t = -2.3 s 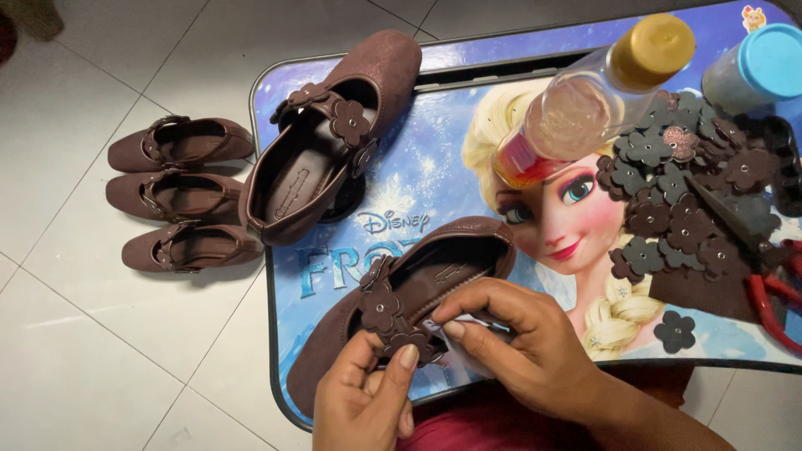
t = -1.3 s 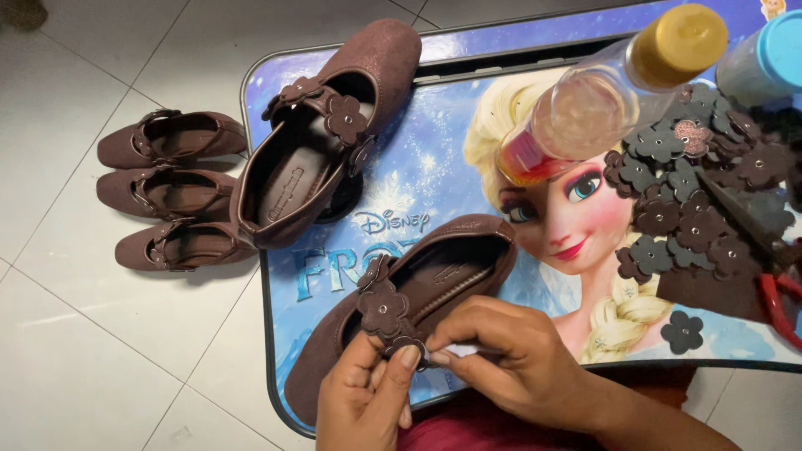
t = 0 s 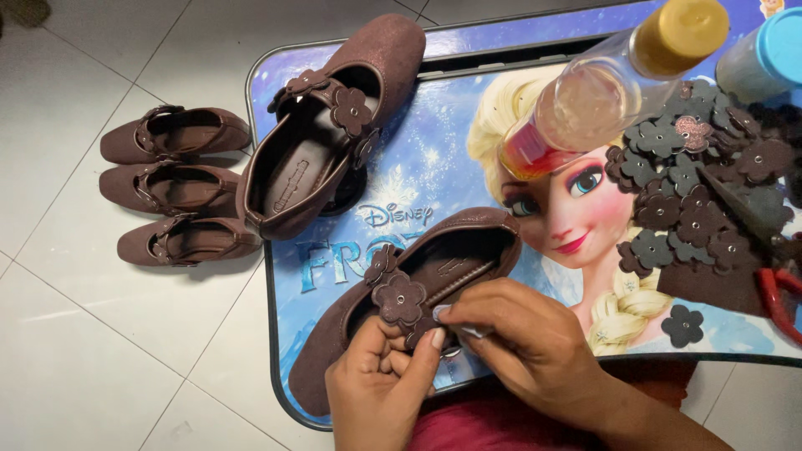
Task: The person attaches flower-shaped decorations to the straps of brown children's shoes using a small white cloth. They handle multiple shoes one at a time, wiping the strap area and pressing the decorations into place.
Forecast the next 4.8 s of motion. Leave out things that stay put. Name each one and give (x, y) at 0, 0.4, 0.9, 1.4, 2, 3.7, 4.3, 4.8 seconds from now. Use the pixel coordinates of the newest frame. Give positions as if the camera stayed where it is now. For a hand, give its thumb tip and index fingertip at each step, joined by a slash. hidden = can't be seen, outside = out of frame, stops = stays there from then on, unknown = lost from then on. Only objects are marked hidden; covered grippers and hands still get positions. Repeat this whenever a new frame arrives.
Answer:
brown shoe with flower strap: (403, 308) (403, 309) (395, 312) (438, 330) (442, 335) hidden hidden (424, 315)
small white cloth: (464, 326) (485, 321) (509, 316) (490, 341) (477, 353) (717, 87) (649, 114) (685, 113)
clear plastic bottle with gold cap: (594, 98) (594, 98) (594, 98) (594, 98) (594, 98) (594, 98) (583, 107) (549, 153)
left hand: (434, 339)/(425, 328) (428, 349)/(422, 334) (433, 364)/(413, 350) (426, 369)/(401, 364) (434, 377)/(404, 371) unknown
right hand: (461, 334)/(450, 309) (438, 368)/(412, 347) (508, 328)/(494, 310) (501, 357)/(486, 331) (483, 366)/(473, 346) (676, 75)/(694, 13) (587, 108)/(649, 50) (737, 53)/(719, 49)

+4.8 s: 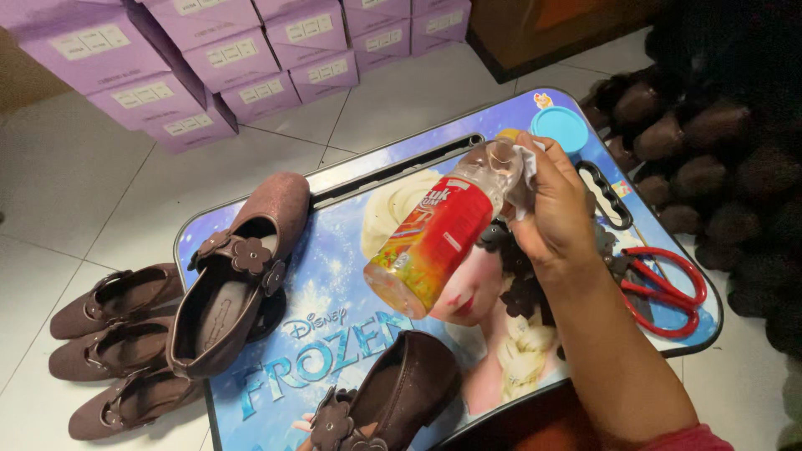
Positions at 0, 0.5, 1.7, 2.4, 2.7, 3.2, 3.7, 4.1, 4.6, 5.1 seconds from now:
brown shoe with flower strap: (391, 403) (372, 422) (381, 433) (365, 430) (371, 424) (375, 424) (370, 423) (364, 416) (368, 433) (372, 427)
small white cloth: (523, 179) (456, 241) outside outside outside outside outside (419, 445) (433, 435) (429, 434)
clear plastic bottle with gold cap: (441, 232) (397, 238) (397, 229) stops
left hand: (365, 441)/(347, 412) outside/(357, 441) outside outside outside outside/(361, 449) outside (364, 445)/(341, 429) (368, 449)/(378, 433) outside/(386, 425)
right hand: (534, 135)/(524, 134) (420, 245)/(431, 205) outside/(389, 439) outside/(404, 441) outside/(385, 432) outside outside (407, 450)/(390, 430) (434, 434)/(419, 416) (407, 436)/(406, 421)

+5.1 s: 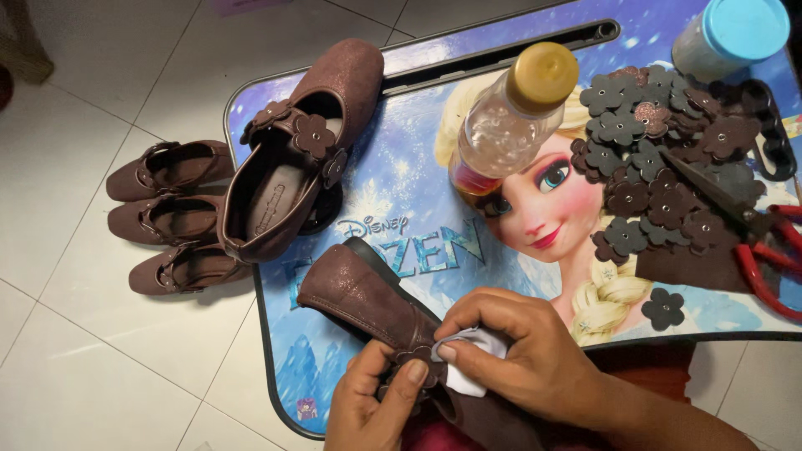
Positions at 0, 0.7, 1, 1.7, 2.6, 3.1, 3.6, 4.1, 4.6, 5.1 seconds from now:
brown shoe with flower strap: (407, 338) (417, 329) (416, 328) (425, 332) (434, 345) (440, 345) (436, 343) (430, 343) (431, 341) (438, 345)
small white cloth: (471, 360) (478, 361) (467, 341) (477, 390) (497, 356) (492, 360) (477, 365) (470, 378) (493, 374) (502, 352)
left hand: (418, 367)/(421, 340) (436, 370)/(436, 352) (439, 366)/(437, 353) (437, 359)/(437, 352) (442, 365)/(372, 320) (445, 362)/(372, 325) (442, 359)/(384, 318) (438, 354)/(411, 319) (439, 350)/(429, 321) (429, 352)/(396, 316)
right hand: (448, 356)/(448, 342) (457, 352)/(453, 335) (447, 345)/(444, 327) (475, 377)/(469, 360) (500, 339)/(499, 322) (476, 346)/(477, 328) (475, 365)/(471, 344) (470, 373)/(466, 353) (487, 361)/(487, 340) (499, 334)/(499, 317)

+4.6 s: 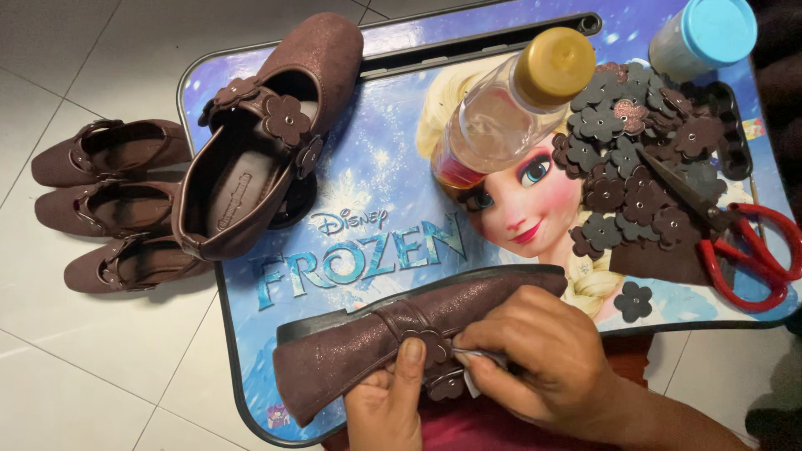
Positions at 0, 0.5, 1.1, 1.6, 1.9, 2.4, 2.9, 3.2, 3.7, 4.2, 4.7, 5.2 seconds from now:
brown shoe with flower strap: (407, 336) (414, 340) (414, 338) (412, 338) (411, 331) (415, 324) (415, 316) (420, 316) (422, 312) stops
small white cloth: (474, 370) (481, 348) (464, 363) (473, 334) (457, 351) (473, 366) (480, 348) (472, 350) (478, 349) (462, 349) (454, 352) (460, 356)
left hand: (415, 346)/(405, 315) (406, 348)/(371, 311) (430, 348)/(436, 326) (436, 349)/(435, 320) (424, 340)/(443, 344) (426, 330)/(433, 311) (410, 325)/(443, 360) (420, 329)/(444, 334) (449, 355)/(456, 324) (451, 353)/(463, 326) (438, 340)/(459, 337) (432, 331)/(458, 334)
right hand: (467, 356)/(468, 336) (479, 329)/(479, 312) (458, 345)/(459, 328) (467, 314)/(469, 298) (453, 334)/(455, 316) (472, 359)/(461, 340) (482, 334)/(473, 315) (477, 347)/(467, 322) (491, 347)/(482, 327) (475, 358)/(468, 334) (478, 365)/(465, 343) (489, 365)/(472, 349)

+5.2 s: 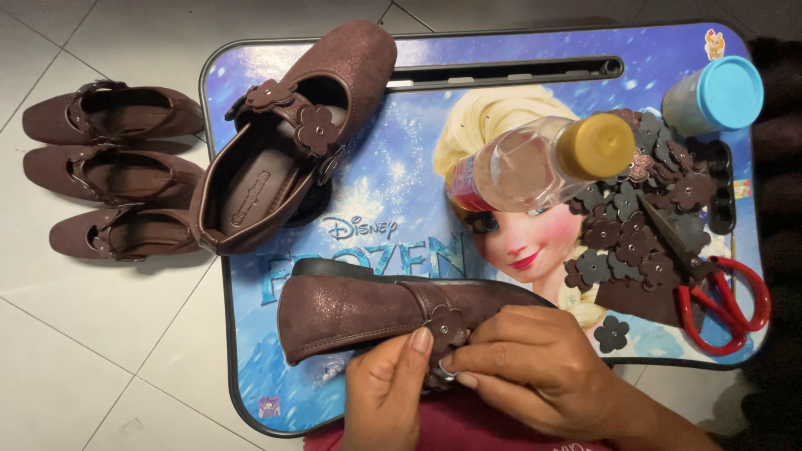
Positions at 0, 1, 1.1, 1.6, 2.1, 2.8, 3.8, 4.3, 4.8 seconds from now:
brown shoe with flower strap: (414, 316) (403, 315) (403, 313) (409, 307) (406, 317) (440, 317) (385, 287) (404, 287) (453, 299)
small white cloth: (446, 368) (450, 330) (456, 328) (561, 307) (551, 302) (543, 298) (476, 288) (499, 286) (582, 275)
left hand: (420, 339)/(444, 343) (438, 343)/(439, 335) (438, 342)/(439, 337) (415, 329)/(421, 312) (427, 346)/(432, 312) (366, 366)/(322, 272) (314, 322)/(284, 272) (313, 331)/(298, 277) (368, 370)/(327, 297)
right hand: (472, 380)/(459, 363) (462, 337)/(443, 310) (469, 339)/(449, 315) (582, 294)/(573, 286) (569, 311)/(559, 294) (549, 317)/(545, 297) (480, 310)/(486, 288) (512, 297)/(518, 280) (594, 257)/(596, 241)

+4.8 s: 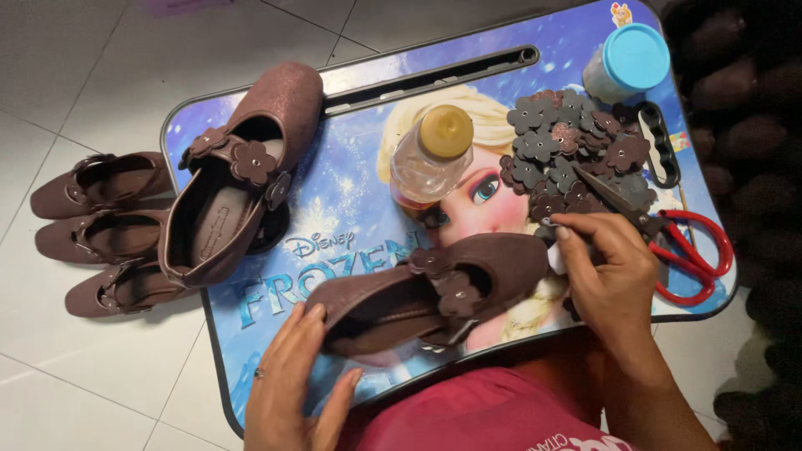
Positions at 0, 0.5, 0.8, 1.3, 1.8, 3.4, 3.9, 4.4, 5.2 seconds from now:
brown shoe with flower strap: (429, 294) (416, 282) (425, 289) (437, 287) (447, 345) outside outside outside hidden
small white cloth: (554, 251) (539, 254) (545, 252) (456, 285) (550, 335) outside outside outside hidden
left hand: (359, 375)/(304, 311) (331, 315)/(303, 274) (352, 330)/(314, 277) (375, 340)/(334, 301) (408, 394)/(353, 347) unknown
right hand: (561, 231)/(560, 216) (547, 248)/(547, 232) (551, 247)/(548, 233) (468, 302)/(460, 288) (557, 313)/(552, 300) outside outside outside (725, 322)/(714, 335)

